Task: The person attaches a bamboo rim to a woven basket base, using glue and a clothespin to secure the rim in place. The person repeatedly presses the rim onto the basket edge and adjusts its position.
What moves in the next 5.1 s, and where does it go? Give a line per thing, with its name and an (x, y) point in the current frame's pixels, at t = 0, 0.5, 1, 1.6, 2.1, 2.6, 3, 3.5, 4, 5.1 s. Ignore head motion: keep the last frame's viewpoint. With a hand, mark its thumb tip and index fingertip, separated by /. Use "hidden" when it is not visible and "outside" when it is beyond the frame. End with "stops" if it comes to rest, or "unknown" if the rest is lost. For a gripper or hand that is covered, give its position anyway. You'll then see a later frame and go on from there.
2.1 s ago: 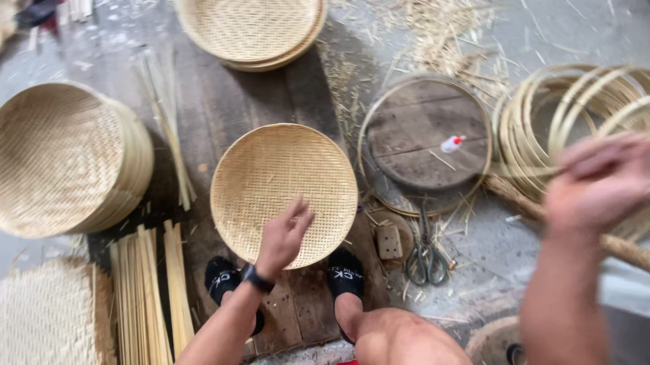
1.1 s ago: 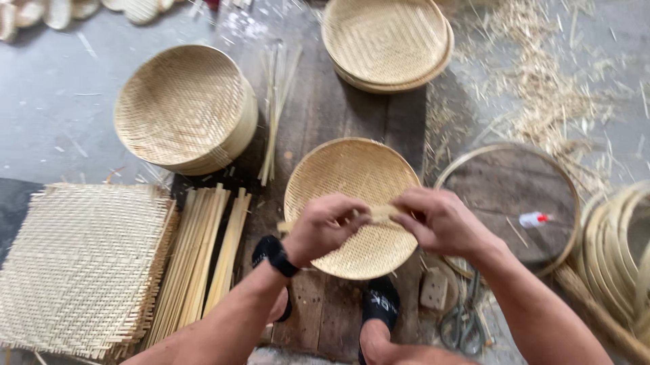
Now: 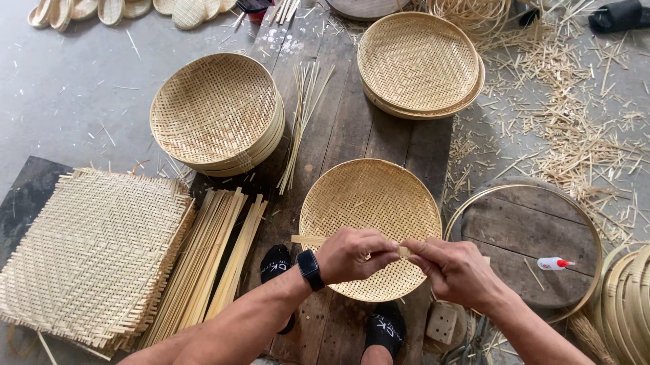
round woven bamboo basket: (371, 230) (371, 230) (371, 230) (371, 230) (371, 230) (373, 234) (374, 237) (347, 228) (346, 219) (343, 217)
bamboo rim hoop: (390, 248) (390, 251) (381, 254) (367, 260) (369, 268) (368, 250) (368, 248) (332, 241) (335, 232) (340, 232)
purple clothespin: hidden hidden hidden hidden hidden hidden hidden (427, 286) (432, 254) (330, 161)
left hand: (396, 260)/(397, 252) (394, 262)/(396, 253) (401, 248)/(402, 241) (360, 186)/(355, 180) (317, 184)/(315, 176) (343, 188)/(347, 173) (347, 184)/(346, 179) (311, 178)/(310, 172) (318, 172)/(317, 164) (323, 178)/(320, 162)
right hand: (414, 261)/(401, 241) (413, 263)/(401, 247) (426, 253)/(418, 231) (453, 260)/(456, 256) (436, 235)/(438, 233) (433, 228)/(434, 227) (435, 232)/(436, 230) (424, 291)/(430, 275) (430, 261)/(434, 247) (347, 225)/(347, 206)

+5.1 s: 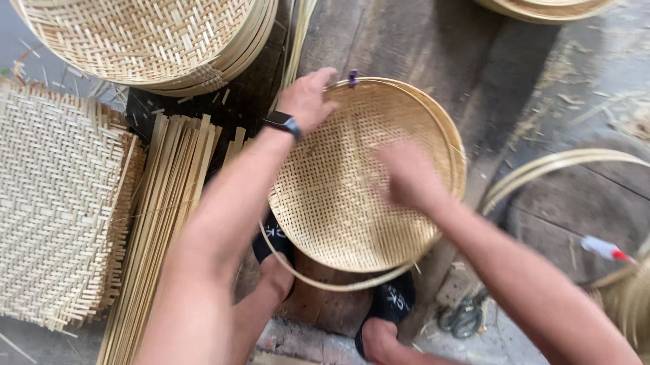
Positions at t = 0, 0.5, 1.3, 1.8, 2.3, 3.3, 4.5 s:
bamboo rim hoop: (355, 184) (357, 182) (358, 173) (359, 172) (362, 167) (359, 173) (362, 182)
left hand: (337, 100)/(334, 73) (290, 269)/(293, 226) (307, 248)/(288, 233) (307, 249)/(287, 236) (305, 254)/(290, 235) (304, 254)/(289, 246) (297, 261)/(284, 240)
right hand: (369, 181)/(371, 155) (362, 270)/(365, 259) (371, 271)/(370, 266) (366, 261)/(371, 258) (366, 263)/(354, 255) (355, 269)/(365, 263) (333, 103)/(351, 97)

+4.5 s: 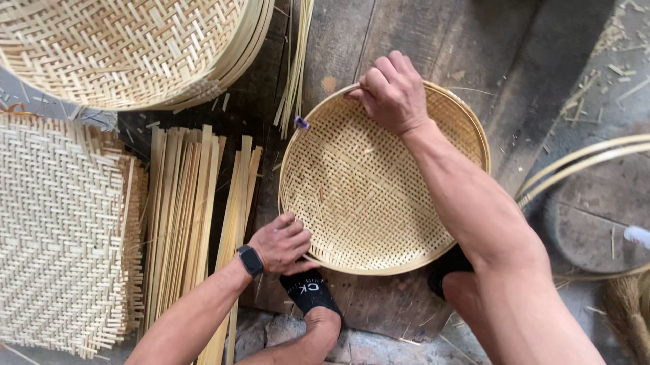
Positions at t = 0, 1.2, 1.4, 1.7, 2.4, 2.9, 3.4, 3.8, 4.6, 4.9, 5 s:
round woven bamboo basket: (384, 177) (383, 179) (382, 178) (384, 179) (380, 182) (374, 178) (383, 177) (381, 174) (383, 166) stops
bamboo rim hoop: (383, 179) (383, 180) (382, 179) (384, 180) (380, 183) (374, 178) (383, 177) (381, 174) (383, 166) stops
left hand: (317, 264)/(301, 242) (319, 265)/(302, 246) (318, 266)/(301, 245) (319, 266)/(302, 245) (320, 267)/(305, 243) (322, 262)/(304, 240) (339, 261)/(321, 237) (340, 257)/(318, 235) (337, 253)/(320, 239) (337, 256)/(317, 246) (336, 257)/(317, 246)
right hand: (347, 92)/(368, 84) (372, 89)/(379, 95) (369, 88)/(378, 94) (362, 88)/(386, 83) (462, 119)/(476, 125) (473, 159)/(486, 161) (477, 155)/(473, 161) (476, 165)/(487, 164) (383, 257)/(378, 256) (374, 262)/(376, 257) (374, 262)/(376, 255)

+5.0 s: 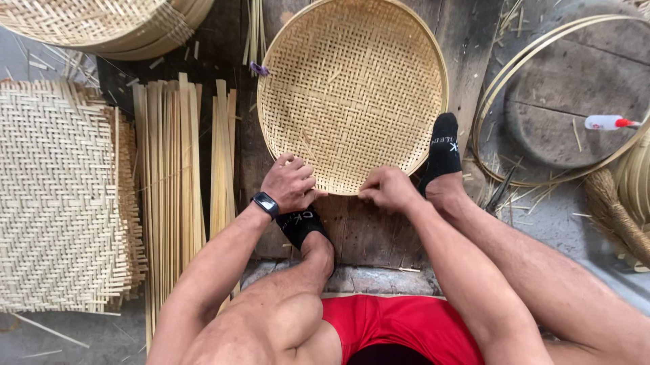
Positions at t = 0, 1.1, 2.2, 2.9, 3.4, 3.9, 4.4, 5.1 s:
left hand: (324, 193)/(305, 187) (315, 191)/(302, 171) (310, 192)/(297, 178) (303, 193)/(294, 186) (309, 195)/(302, 189) (308, 192)/(303, 185) (305, 188)/(305, 163) (286, 161)/(283, 166)
right hand: (360, 193)/(361, 187) (305, 108)/(289, 78) (339, 199)/(342, 191) (371, 206)/(371, 197) (328, 203)/(327, 197) (325, 202)/(326, 194) (332, 200)/(342, 192) (312, 195)/(324, 194)

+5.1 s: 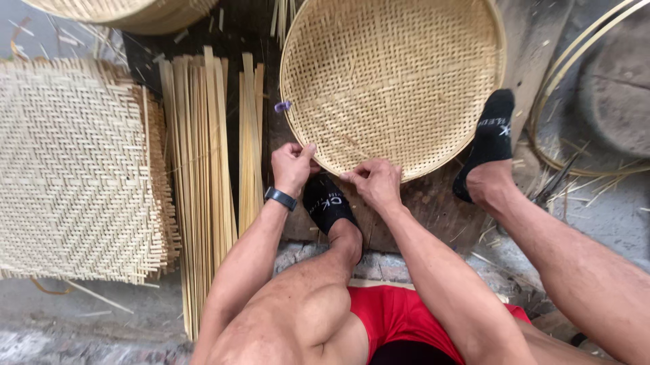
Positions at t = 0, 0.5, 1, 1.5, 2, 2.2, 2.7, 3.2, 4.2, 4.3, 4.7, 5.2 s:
round woven bamboo basket: (393, 71) (391, 76) (388, 70) (385, 70) (384, 70) (384, 73) (381, 73) (383, 60) (379, 55) stops
bamboo rim hoop: (393, 71) (391, 76) (388, 70) (385, 70) (384, 70) (384, 73) (381, 73) (383, 60) (379, 55) stops
left hand: (316, 140)/(313, 145) (300, 116)/(298, 124) (326, 149)/(324, 151) (342, 162)/(336, 164) (353, 163)/(355, 160) (358, 181)/(348, 197) (370, 182)/(363, 181) (337, 156)/(337, 149) (381, 170)/(373, 168) (380, 169)/(372, 169) (389, 179)/(381, 157) (403, 161)/(388, 163)
right hand: (343, 177)/(355, 176) (359, 184)/(370, 177) (375, 175)/(382, 167) (420, 165)/(428, 167) (400, 163)/(397, 167) (404, 170)/(405, 178) (386, 185)/(396, 180) (570, 148)/(582, 128) (411, 163)/(421, 148) (413, 164)/(420, 147) (443, 149)/(444, 131) (433, 153)/(442, 137)

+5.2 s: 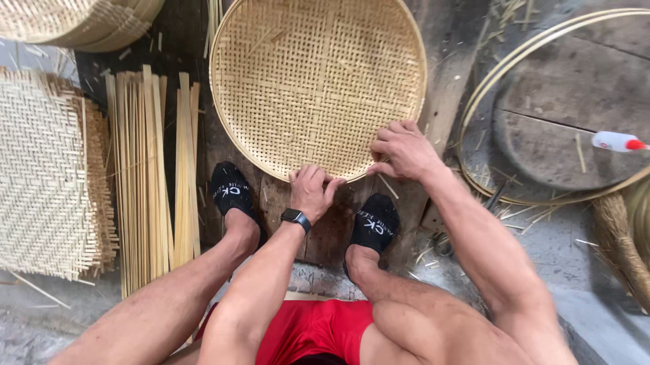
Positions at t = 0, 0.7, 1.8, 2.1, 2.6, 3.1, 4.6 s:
round woven bamboo basket: (318, 77) (311, 86) (309, 84) (307, 85) (312, 88) (310, 95) (277, 143)
bamboo rim hoop: (318, 77) (311, 86) (309, 84) (307, 85) (312, 88) (310, 95) (278, 156)
purple clothespin: (212, 65) (212, 65) (368, 150) (404, 170) (403, 175) (403, 180) hidden
left hand: (344, 180)/(331, 181) (333, 190)/(319, 190) (336, 193)/(335, 185) (328, 193)/(327, 187) (334, 190)/(325, 192) (339, 182)/(333, 168) (324, 202)/(298, 130)
right hand: (368, 175)/(379, 159) (371, 179)/(380, 164) (387, 162)/(381, 148) (392, 183)/(398, 158) (360, 184)/(365, 177) (407, 133)/(423, 119) (325, 191)/(322, 141)

